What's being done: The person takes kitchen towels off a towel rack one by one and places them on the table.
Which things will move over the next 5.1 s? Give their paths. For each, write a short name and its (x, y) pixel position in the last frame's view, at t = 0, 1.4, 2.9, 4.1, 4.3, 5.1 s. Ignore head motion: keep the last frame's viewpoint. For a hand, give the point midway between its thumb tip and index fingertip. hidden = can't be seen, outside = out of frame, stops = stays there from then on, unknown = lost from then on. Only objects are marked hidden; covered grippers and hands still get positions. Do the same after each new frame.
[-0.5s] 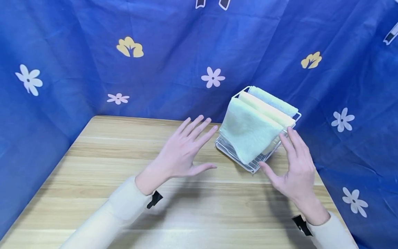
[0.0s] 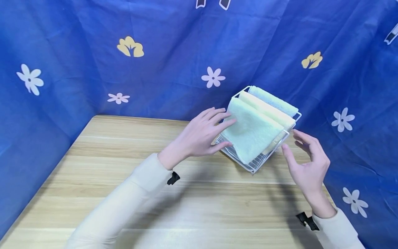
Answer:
light green towel: (250, 130) (250, 130) (251, 130) (251, 117) (248, 115) (241, 107)
left hand: (225, 132) (248, 115) (248, 113) (239, 93) (235, 90) (224, 81)

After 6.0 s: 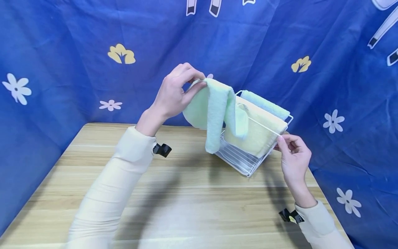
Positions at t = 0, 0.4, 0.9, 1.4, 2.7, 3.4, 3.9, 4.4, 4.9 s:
light green towel: (215, 110) (206, 111) (192, 120) (182, 133) (169, 157) (171, 167) (167, 154) (174, 152) (176, 153)
left hand: (195, 83) (187, 82) (173, 94) (167, 108) (163, 139) (166, 151) (171, 142) (174, 137) (176, 136)

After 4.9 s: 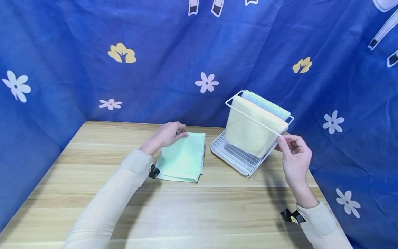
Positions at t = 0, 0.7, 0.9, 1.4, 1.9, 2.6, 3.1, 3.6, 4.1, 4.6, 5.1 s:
light green towel: (182, 158) (182, 158) (182, 159) (184, 160) (190, 164) stops
left hand: (177, 136) (179, 135) (178, 135) (178, 135) (183, 131) (205, 120) (222, 114) (242, 111) (249, 109) stops

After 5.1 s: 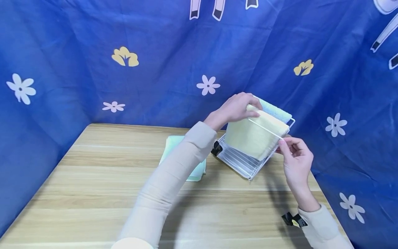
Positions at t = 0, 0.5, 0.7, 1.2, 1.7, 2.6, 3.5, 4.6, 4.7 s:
pale yellow towel: (256, 131) (256, 132) (256, 132) (257, 131) (258, 126) (257, 115) (256, 101) (236, 89) (232, 90)
left hand: (251, 113) (251, 113) (251, 113) (251, 111) (249, 102) (243, 88) (232, 71) (207, 61) (205, 60)

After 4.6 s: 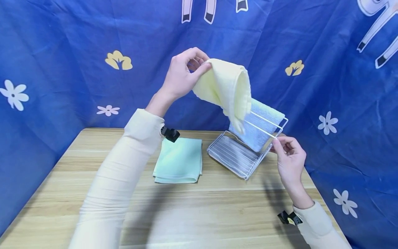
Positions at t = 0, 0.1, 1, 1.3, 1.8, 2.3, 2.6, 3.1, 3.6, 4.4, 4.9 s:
pale yellow towel: (227, 89) (223, 90) (205, 91) (193, 97) (176, 119) (153, 131) (142, 136) (126, 150) (113, 165) (111, 175) (118, 170)
left hand: (199, 63) (197, 62) (180, 57) (175, 65) (159, 95) (137, 111) (124, 117) (108, 132) (93, 147) (95, 156) (106, 148)

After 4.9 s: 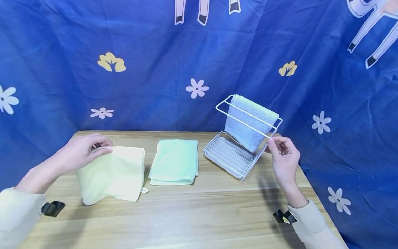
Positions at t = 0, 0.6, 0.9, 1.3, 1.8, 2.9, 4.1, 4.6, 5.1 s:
pale yellow towel: (113, 174) (119, 167) (120, 165) (121, 164) (122, 161) (113, 165) stops
left hand: (100, 151) (110, 143) (111, 141) (115, 140) (116, 139) (125, 133) (195, 120) (224, 114) (243, 106)

